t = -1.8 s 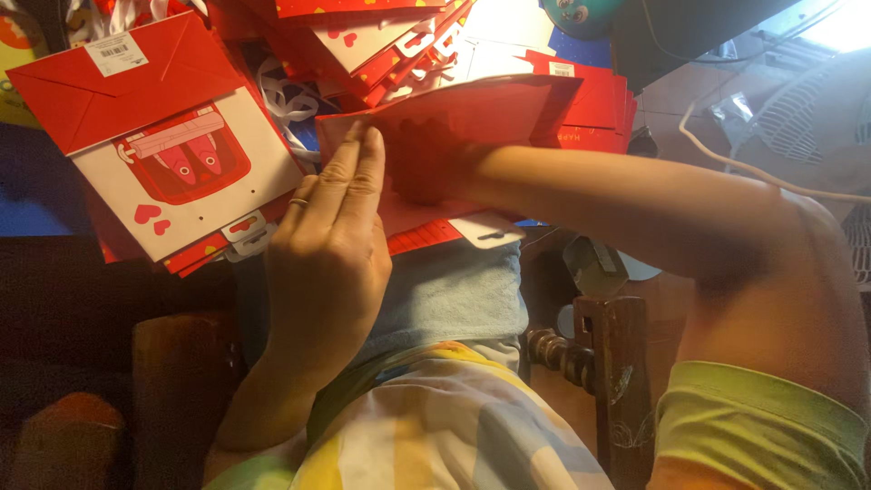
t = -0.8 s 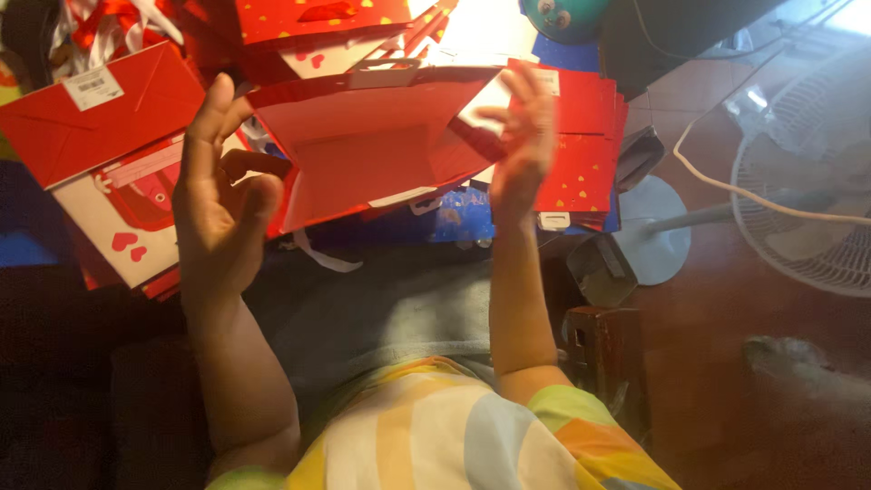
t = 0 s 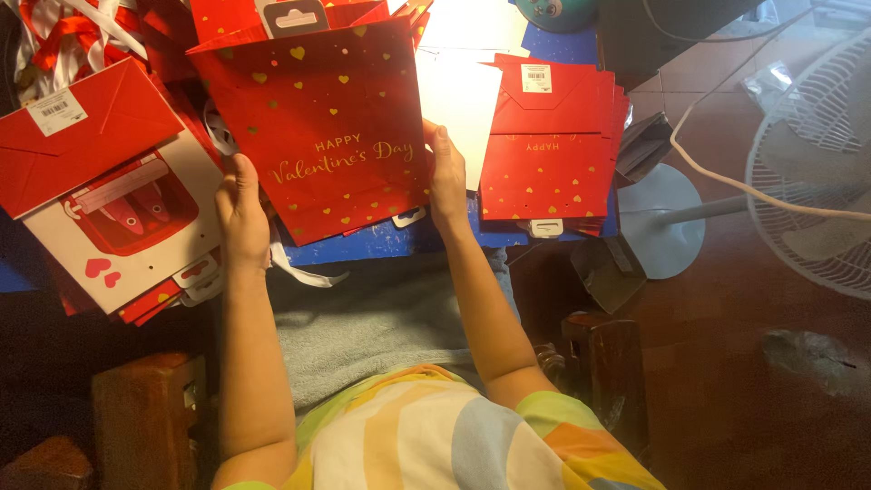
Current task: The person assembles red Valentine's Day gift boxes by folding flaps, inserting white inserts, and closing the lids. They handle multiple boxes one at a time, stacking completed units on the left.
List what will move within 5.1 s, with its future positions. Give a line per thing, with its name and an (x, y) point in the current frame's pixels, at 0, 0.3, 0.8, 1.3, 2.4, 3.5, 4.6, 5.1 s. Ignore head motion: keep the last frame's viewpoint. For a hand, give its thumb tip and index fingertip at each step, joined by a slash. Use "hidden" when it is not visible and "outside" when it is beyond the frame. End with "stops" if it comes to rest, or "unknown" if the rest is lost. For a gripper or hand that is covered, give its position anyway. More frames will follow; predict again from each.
red Valentine's gift bag: (327, 133) (327, 144) (365, 187) (367, 203) (311, 202) (120, 191) stops
red Valentine's gift bag: (547, 140) (547, 140) (547, 140) (547, 140) (547, 140) (547, 140) (547, 140) (572, 145)
left hand: (239, 163)/(257, 190) (286, 185)/(279, 170) (314, 206)/(305, 178) (292, 195)/(249, 143) (280, 238)/(229, 190) (278, 220)/(254, 178) (507, 243)/(519, 198) (513, 227)/(511, 195)
right hand: (445, 129)/(413, 116) (453, 143)/(423, 123) (429, 156)/(433, 122) (480, 154)/(443, 115) (413, 215)/(404, 185) (275, 205)/(261, 161) (534, 206)/(548, 179) (535, 212)/(543, 189)

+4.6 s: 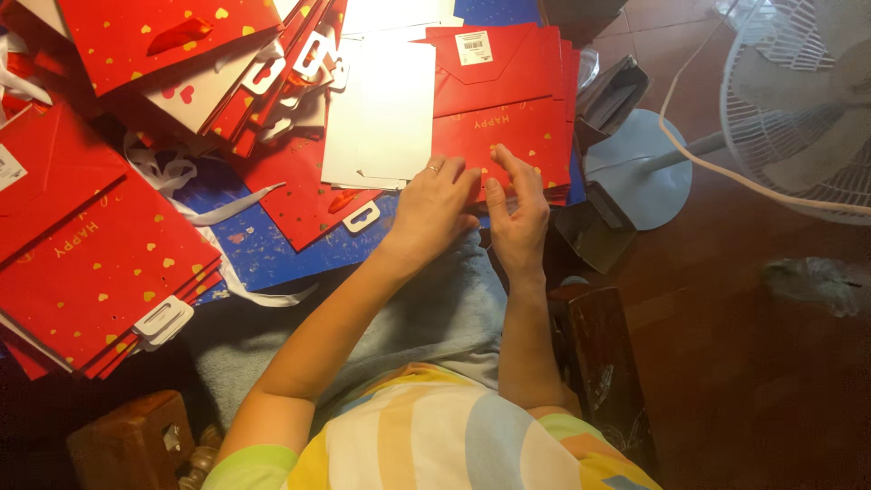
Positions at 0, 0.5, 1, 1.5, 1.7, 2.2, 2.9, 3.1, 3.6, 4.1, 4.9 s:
red Valentine's gift bag: (498, 109) (500, 110) (502, 108) (538, 157) (463, 164) (289, 177) (230, 198) (274, 247) (244, 220) (230, 209) (242, 197)
white cardboard insert: (381, 112) (381, 112) (381, 112) (381, 112) (381, 112) (381, 112) (381, 112) (381, 112) (382, 92) (382, 93) (373, 47)
left hand: (470, 222)/(474, 173) (474, 204)/(466, 171) (481, 176)/(476, 162) (446, 189)/(451, 174) (380, 207)/(380, 193) (96, 158)/(90, 178) (39, 181)/(50, 148) (116, 221)/(117, 199) (67, 202)/(60, 181) (40, 197)/(31, 169) (51, 174)/(38, 163)
right hand: (487, 181)/(497, 149) (487, 188)/(492, 161) (489, 184)/(485, 171) (499, 214)/(503, 195) (422, 262)/(431, 229) (317, 257)/(337, 243) (337, 2)/(347, 7) (398, 50)/(408, 63) (421, 96)/(441, 105) (412, 92)/(432, 106) (416, 20)/(433, 16)

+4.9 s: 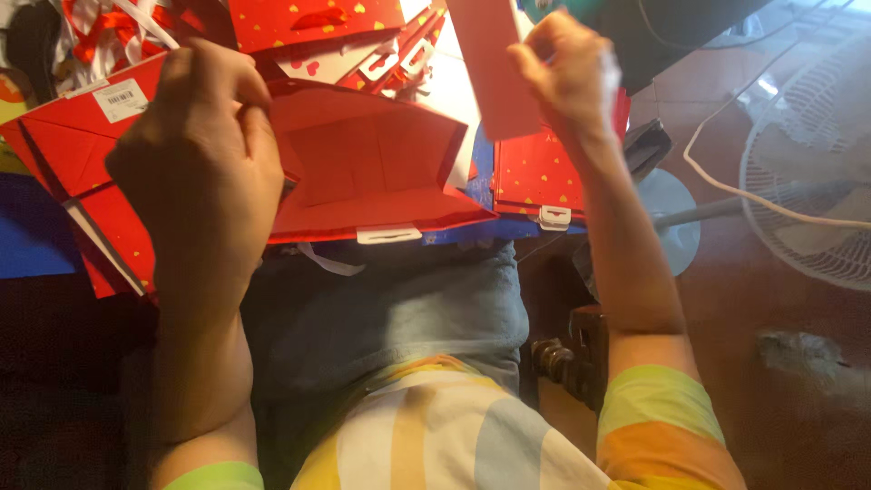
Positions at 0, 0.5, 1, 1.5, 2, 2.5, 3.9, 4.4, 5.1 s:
red Valentine's gift bag: (365, 161) (363, 189) (341, 121) (360, 167) (430, 173) (421, 159) (412, 155) (372, 139) (401, 200)
white cardboard insert: (493, 61) (270, 109) (165, 225) (329, 186) hidden hidden hidden hidden hidden
left hand: (250, 105)/(253, 92) (304, 128)/(270, 135) (264, 141)/(256, 96) (257, 169)/(277, 108) (310, 165)/(320, 105) (300, 158)/(307, 99) (285, 155)/(305, 115) (289, 170)/(311, 145) (313, 189)/(330, 154)
right hand: (517, 50)/(531, 49) (432, 90)/(445, 80) (395, 189)/(399, 182) (458, 161)/(442, 148) (398, 149)/(399, 139) (394, 153)/(403, 145) (477, 122)/(464, 90) (471, 146)/(458, 120) (506, 164)/(456, 126)

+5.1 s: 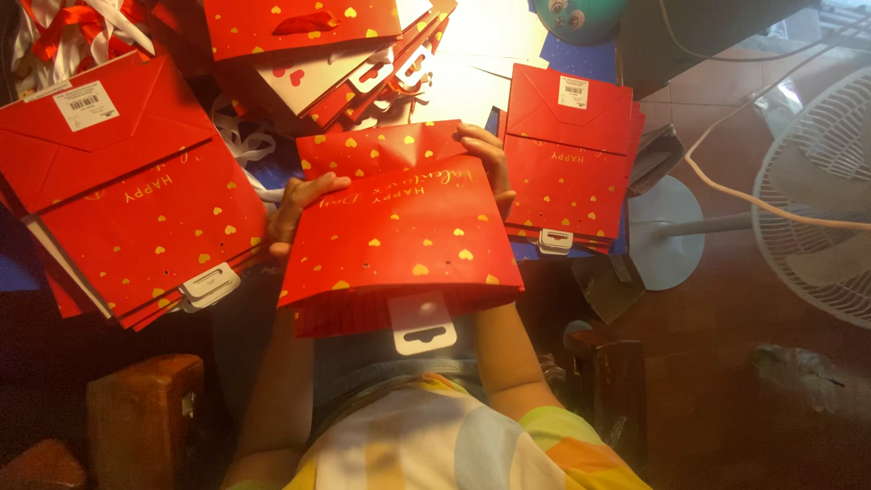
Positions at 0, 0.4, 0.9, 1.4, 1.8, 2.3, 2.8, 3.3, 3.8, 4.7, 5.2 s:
red Valentine's gift bag: (397, 225) (391, 233) (367, 240) (379, 225) (383, 228) (395, 243) (459, 265) (445, 262) (400, 217) (142, 197) (142, 197)
left hand: (300, 213)/(321, 168) (300, 228)/(314, 174) (262, 242)/(272, 178) (274, 245)/(281, 175) (256, 240)/(251, 164) (271, 236)/(294, 174) (399, 295)/(354, 212) (354, 255)/(380, 236) (321, 238)/(339, 211) (37, 210)/(13, 180) (315, 208)/(314, 185)
right hand: (515, 191)/(461, 143) (517, 201)/(467, 162) (519, 199)/(483, 148) (501, 201)/(472, 136) (521, 196)/(453, 171) (532, 189)/(470, 169) (558, 175)/(506, 155) (529, 174)/(483, 174) (512, 157)/(469, 133) (289, 167)/(279, 136) (348, 191)/(337, 176)

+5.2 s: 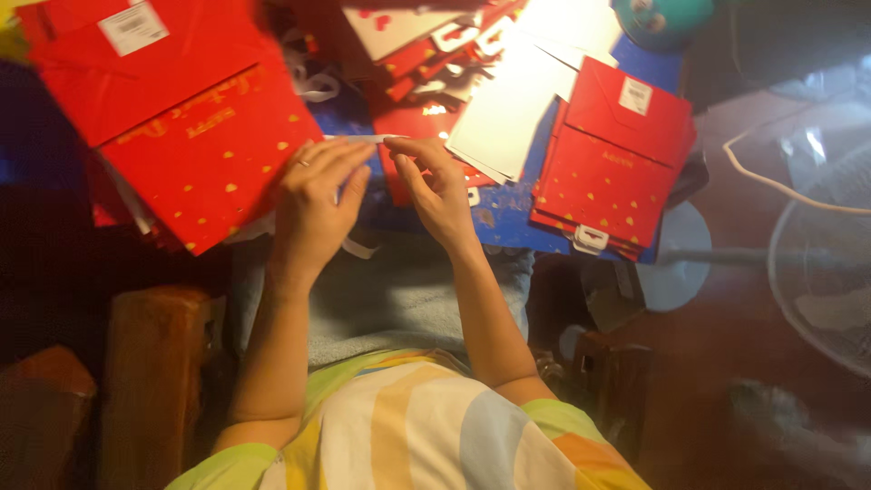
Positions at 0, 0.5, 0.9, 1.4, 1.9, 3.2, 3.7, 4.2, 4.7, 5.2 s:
red Valentine's gift bag: (612, 150) (612, 150) (612, 150) (611, 167) (623, 160) (412, 128) (401, 129) (408, 130) (412, 129) (429, 130)
white cardboard insert: (506, 116) (506, 116) (506, 116) (506, 116) (506, 116) (506, 116) (506, 116) (519, 99) (528, 95) (611, 81)
left hand: (367, 170)/(370, 147) (505, 235)/(518, 216) (542, 244)/(559, 202) (554, 220)/(538, 207) (579, 187)/(568, 184) outside (262, 36)/outside (283, 30)/(311, 1) (290, 38)/(319, 3) (349, 68)/(351, 42)
right hand: (398, 159)/(388, 142) (547, 206)/(540, 191) (587, 226)/(585, 213) (597, 229)/(596, 218) (612, 240)/(613, 229) (492, 127)/(472, 108) (540, 102)/(536, 103) (548, 106)/(538, 105) (541, 97)/(534, 97) (602, 52)/(608, 60)

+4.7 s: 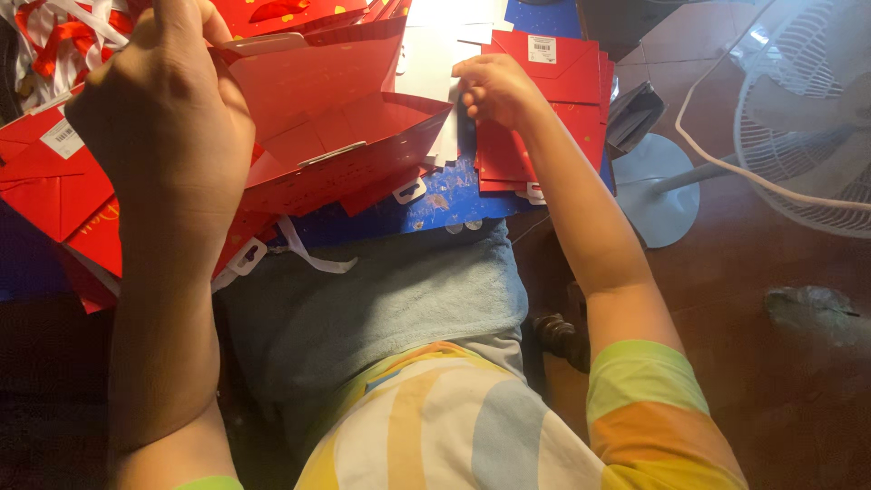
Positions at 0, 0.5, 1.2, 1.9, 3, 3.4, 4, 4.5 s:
red Valentine's gift bag: (327, 122) (337, 116) (338, 132) (407, 151) (423, 147) (431, 148) (433, 162) (371, 132)
white cardboard insert: (433, 68) (456, 17) hidden (359, 223) hidden hidden hidden (293, 120)
left hand: (190, 73)/(196, 33) (245, 82)/(231, 56) (294, 122)/(252, 66) (323, 178)/(327, 112) (287, 187)/(285, 100) (293, 193)/(300, 114) (295, 202)/(303, 126) (300, 135)/(271, 93)
right hand: (460, 72)/(455, 75) (480, 9)/(489, 14) (466, 32)/(457, 36) (441, 210)/(434, 194) (386, 142)/(372, 126) (370, 167)/(351, 152) (360, 174)/(355, 165) (539, 86)/(515, 16)

